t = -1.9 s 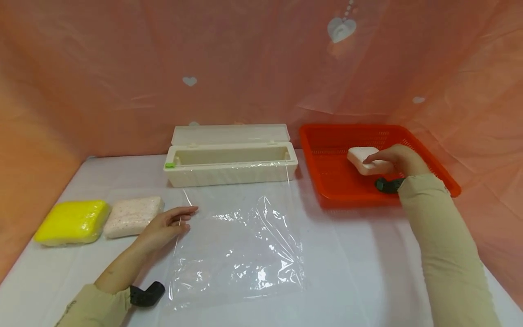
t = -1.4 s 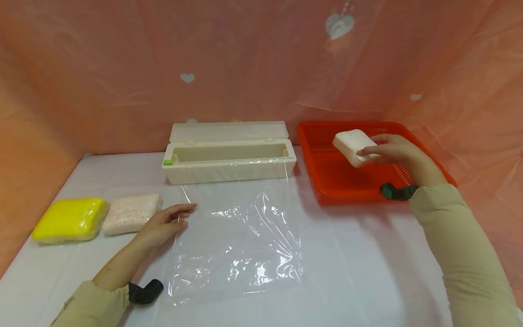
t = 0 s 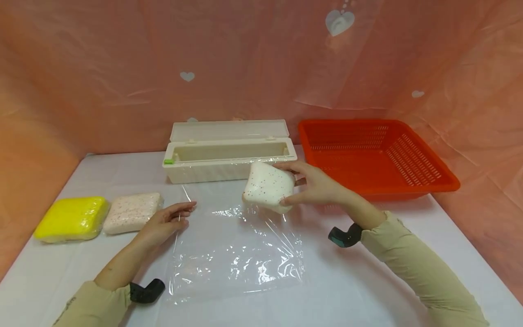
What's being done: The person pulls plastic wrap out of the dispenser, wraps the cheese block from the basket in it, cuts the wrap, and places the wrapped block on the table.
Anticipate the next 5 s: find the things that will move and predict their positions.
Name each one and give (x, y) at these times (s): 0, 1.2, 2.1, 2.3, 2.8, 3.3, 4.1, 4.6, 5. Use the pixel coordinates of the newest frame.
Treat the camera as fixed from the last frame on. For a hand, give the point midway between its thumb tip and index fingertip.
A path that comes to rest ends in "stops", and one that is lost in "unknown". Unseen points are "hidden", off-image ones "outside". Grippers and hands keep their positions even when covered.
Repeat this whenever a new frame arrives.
white speckled cheese block: (269, 187) (237, 232) stops
clear plastic wrap sheet: (236, 238) (236, 238) (236, 238) (236, 238) (236, 237) (237, 234) (237, 223) stops
left hand: (189, 213) (189, 212) (184, 235) (181, 242) (177, 301) (179, 290) (177, 258) (183, 244) (185, 242)
right hand: (274, 185) (240, 226) (273, 242) (284, 257) (297, 275) (297, 271) (296, 244) (288, 233) (286, 234)

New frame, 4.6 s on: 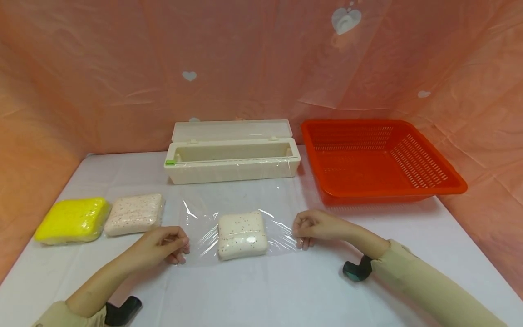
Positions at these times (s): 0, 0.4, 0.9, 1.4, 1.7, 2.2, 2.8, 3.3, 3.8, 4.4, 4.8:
white speckled cheese block: (242, 235) (242, 235) (242, 235) (242, 234) (242, 230) (242, 232) (241, 213) (238, 200) (239, 194) stops
clear plastic wrap sheet: (240, 224) (239, 225) (239, 222) (239, 220) (240, 217) (240, 217) (239, 205) (238, 195) (239, 190) stops
left hand: (186, 247) (188, 245) (197, 237) (224, 251) (227, 246) (229, 245) (224, 214) (218, 191) (218, 181) (203, 197) (188, 194)
right hand: (292, 236) (290, 236) (278, 229) (255, 246) (251, 242) (253, 240) (252, 204) (251, 189) (253, 182) (271, 187) (280, 181)

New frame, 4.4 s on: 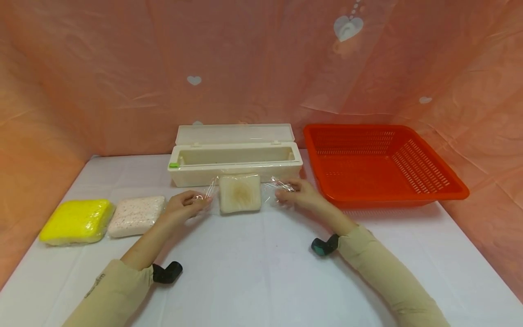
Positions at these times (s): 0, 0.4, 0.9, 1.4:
left hand: (205, 199) (191, 197) (183, 190) (177, 190)
right hand: (273, 190) (282, 184) (283, 185) (282, 174)

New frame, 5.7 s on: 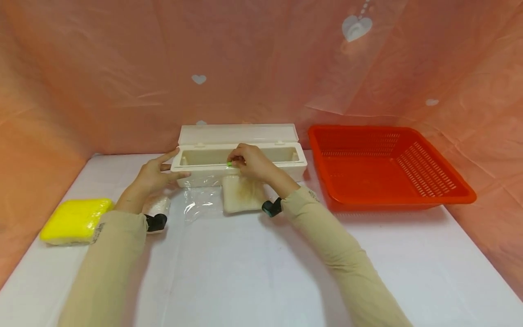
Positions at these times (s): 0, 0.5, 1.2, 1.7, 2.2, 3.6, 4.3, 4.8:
green slide cutter: (230, 164) (246, 164) (268, 163) (280, 163) (293, 163) hidden hidden (300, 162)
left hand: (180, 160) (179, 161) (180, 161) (181, 161) (180, 161) (179, 161) (189, 174) (225, 207)
right hand: (226, 163) (243, 163) (268, 163) (280, 162) (292, 162) (294, 159) (272, 173) (248, 197)

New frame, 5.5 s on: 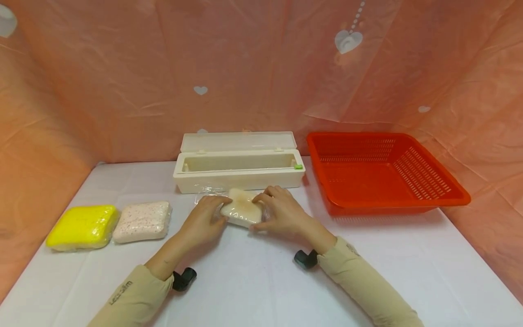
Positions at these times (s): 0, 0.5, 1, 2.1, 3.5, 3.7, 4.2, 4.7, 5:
white speckled cheese block: (243, 208) (247, 218) (247, 226) (247, 226) stops
clear plastic wrap sheet: (239, 206) (250, 233) (248, 240) (247, 241) (249, 244) (249, 246) stops
left hand: (224, 209) (232, 206) (225, 207) (234, 213) (237, 207) (234, 213) (236, 223) (240, 224) (235, 224)
right hand: (248, 217) (259, 207) (253, 210) (250, 196) (251, 205) (251, 204) (254, 213) (254, 219) (258, 225)

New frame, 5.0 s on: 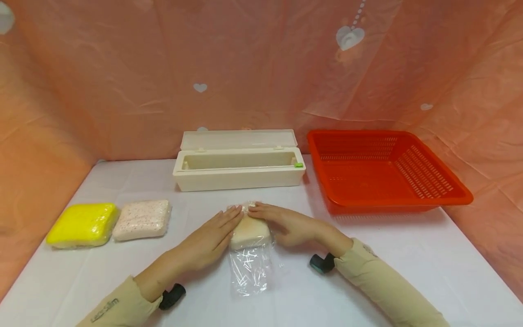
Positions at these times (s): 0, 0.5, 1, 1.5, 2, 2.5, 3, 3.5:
clear plastic wrap sheet: (250, 247) (248, 237) (248, 226) (248, 225) (249, 227) (249, 230) stops
right hand: (258, 224) (251, 220) (251, 219) (249, 222) (249, 219) (251, 219) (246, 223) unknown

